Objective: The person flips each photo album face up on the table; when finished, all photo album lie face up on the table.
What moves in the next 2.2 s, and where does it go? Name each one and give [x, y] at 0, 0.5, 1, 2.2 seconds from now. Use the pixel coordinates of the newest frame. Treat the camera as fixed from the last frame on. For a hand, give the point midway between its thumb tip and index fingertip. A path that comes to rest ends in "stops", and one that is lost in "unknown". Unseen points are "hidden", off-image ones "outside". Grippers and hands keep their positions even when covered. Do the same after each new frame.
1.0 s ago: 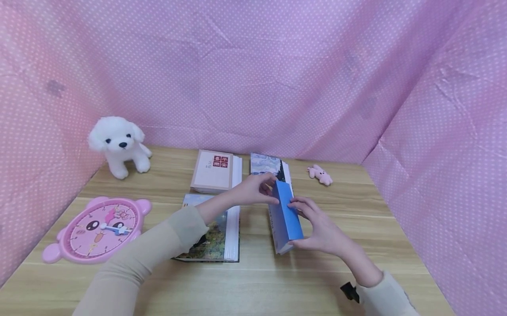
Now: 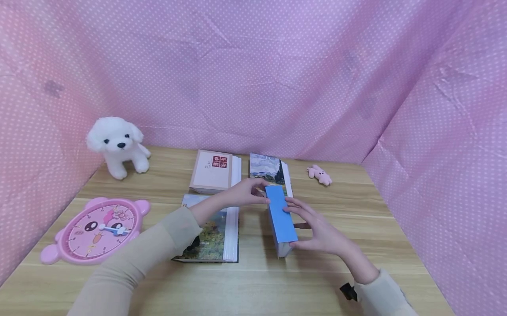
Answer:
blue photo album: [281, 220] [273, 223] [268, 227] [271, 228]
left hand: [270, 196] [263, 197] [260, 203] [254, 211]
right hand: [285, 230] [277, 231] [271, 238] [273, 244]

